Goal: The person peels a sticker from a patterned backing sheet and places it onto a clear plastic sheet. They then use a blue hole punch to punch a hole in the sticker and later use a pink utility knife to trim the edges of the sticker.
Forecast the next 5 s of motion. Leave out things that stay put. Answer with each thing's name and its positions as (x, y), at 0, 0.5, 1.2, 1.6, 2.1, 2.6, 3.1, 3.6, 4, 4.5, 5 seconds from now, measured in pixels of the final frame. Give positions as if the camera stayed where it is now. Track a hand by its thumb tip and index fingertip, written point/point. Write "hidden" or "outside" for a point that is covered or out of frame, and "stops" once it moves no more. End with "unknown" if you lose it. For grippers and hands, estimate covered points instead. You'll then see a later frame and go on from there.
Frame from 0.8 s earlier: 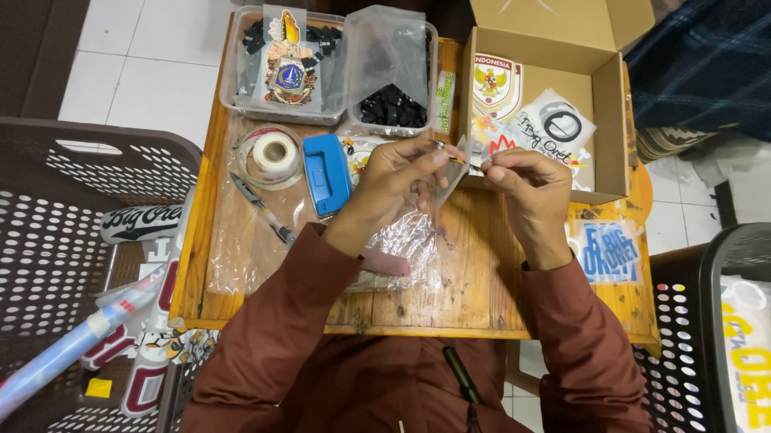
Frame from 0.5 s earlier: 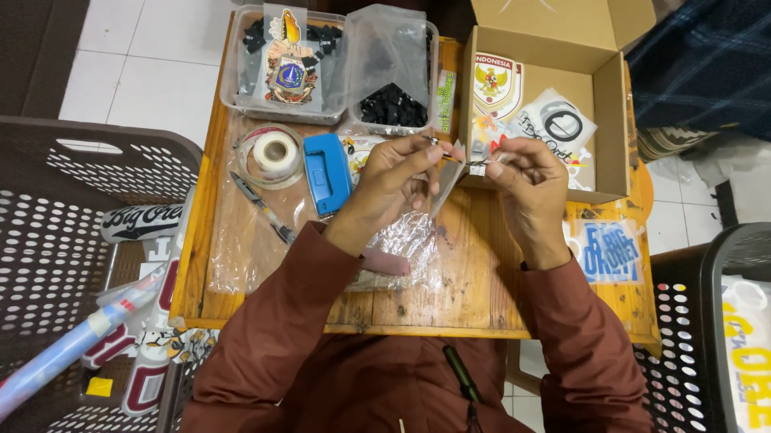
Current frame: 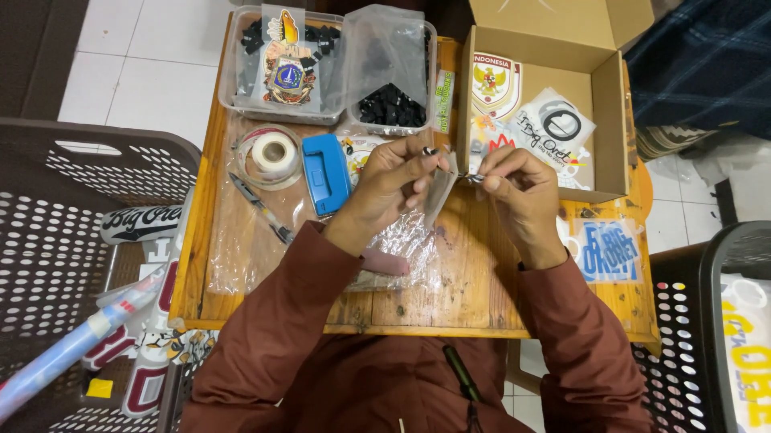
clear sticker packet with black ring logo: (440, 192) (431, 207) (439, 201) (440, 203) (456, 209) (446, 209) (453, 208) (452, 208) (450, 208) (447, 200) (451, 189)
small orange patterned sticker strip: (455, 170) (456, 176) (463, 169) (464, 177) (466, 175) (465, 178) (462, 181) (470, 188) (467, 185) (467, 174) (462, 162)
left hand: (434, 156)/(434, 159) (445, 174)/(437, 171) (458, 164)/(459, 158) (462, 177)/(464, 171) (463, 185)/(464, 162) (465, 186)/(459, 169) (461, 186)/(458, 172) (461, 189)/(470, 190) (461, 188)/(467, 186) (457, 177)/(459, 167) (441, 150)/(445, 142)
right hand: (483, 181)/(493, 178) (472, 188)/(499, 186) (461, 186)/(468, 180) (463, 182)/(467, 176) (470, 171)/(482, 166) (468, 186)/(464, 174) (468, 185)/(465, 184) (479, 185)/(473, 198) (473, 183)/(467, 187) (477, 179)/(473, 173) (480, 174)/(474, 163)

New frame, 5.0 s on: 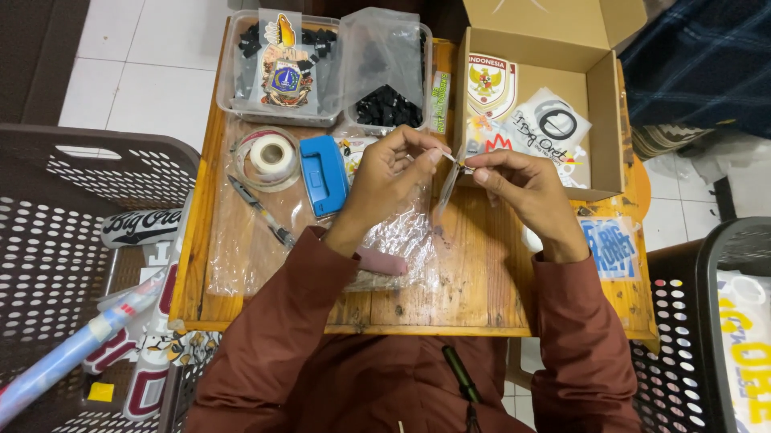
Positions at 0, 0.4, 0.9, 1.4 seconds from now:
right hand: (476, 175)/(470, 164) (471, 181)/(468, 174) (465, 191)/(464, 186) (462, 197)/(458, 180)

